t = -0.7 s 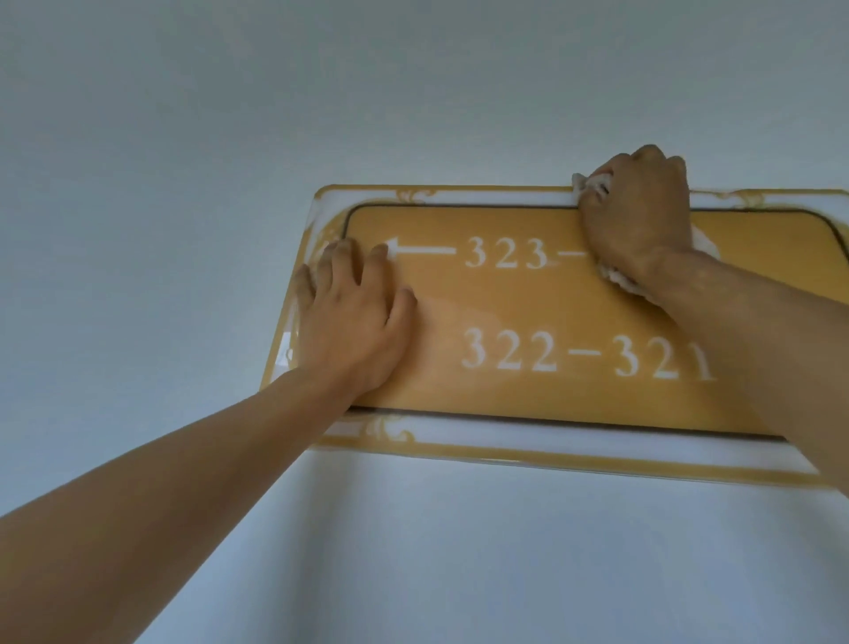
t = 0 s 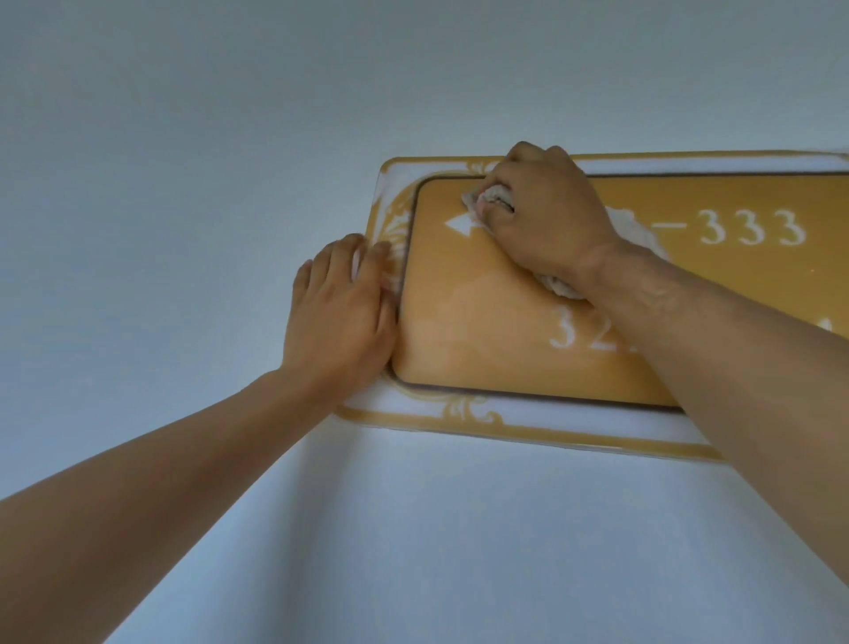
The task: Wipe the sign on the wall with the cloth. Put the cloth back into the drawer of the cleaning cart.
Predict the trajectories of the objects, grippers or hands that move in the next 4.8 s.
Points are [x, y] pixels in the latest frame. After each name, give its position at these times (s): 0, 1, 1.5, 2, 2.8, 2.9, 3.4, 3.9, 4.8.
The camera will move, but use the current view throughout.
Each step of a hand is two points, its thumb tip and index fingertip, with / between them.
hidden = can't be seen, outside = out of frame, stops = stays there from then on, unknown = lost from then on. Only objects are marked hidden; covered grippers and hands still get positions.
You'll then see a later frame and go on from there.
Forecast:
beige cleaning cloth: [570, 246] [600, 534] hidden hidden hidden hidden hidden hidden hidden
left hand: [382, 291]/[380, 250] [342, 423]/[355, 357] unknown
right hand: [483, 195]/[478, 192] [456, 497]/[439, 462] unknown

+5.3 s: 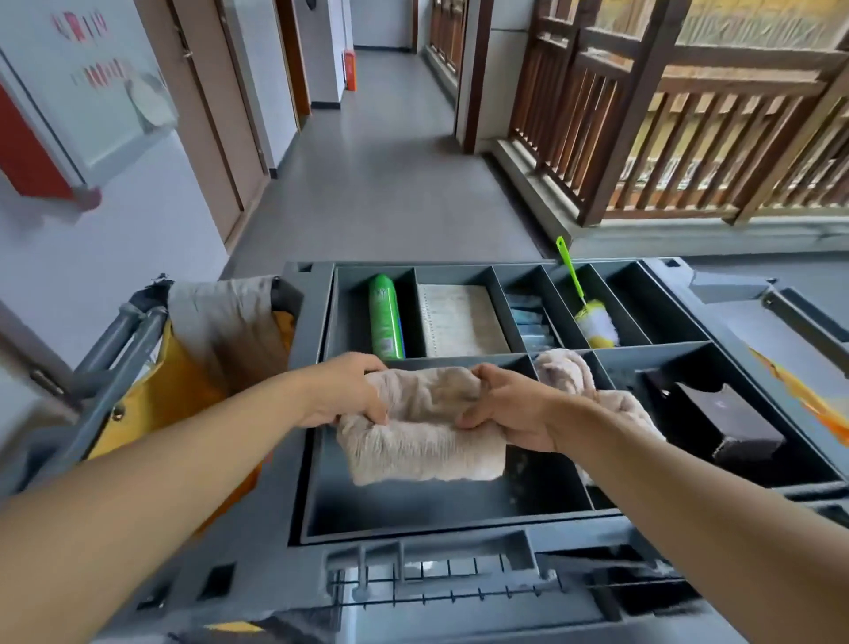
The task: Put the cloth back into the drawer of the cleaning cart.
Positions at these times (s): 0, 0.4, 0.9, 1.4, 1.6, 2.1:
beige cleaning cloth: [423, 426] [435, 454] [437, 451] [431, 448] [431, 452] [433, 471]
left hand: [384, 425]/[398, 388] [390, 436]/[406, 395] [426, 490]/[421, 403] [398, 493]/[404, 466] [400, 485]/[376, 484] [380, 432]/[379, 426]
right hand: [458, 430]/[449, 389] [468, 427]/[475, 397] [446, 462]/[461, 402] [472, 515]/[463, 473] [479, 485]/[472, 485] [453, 443]/[464, 414]

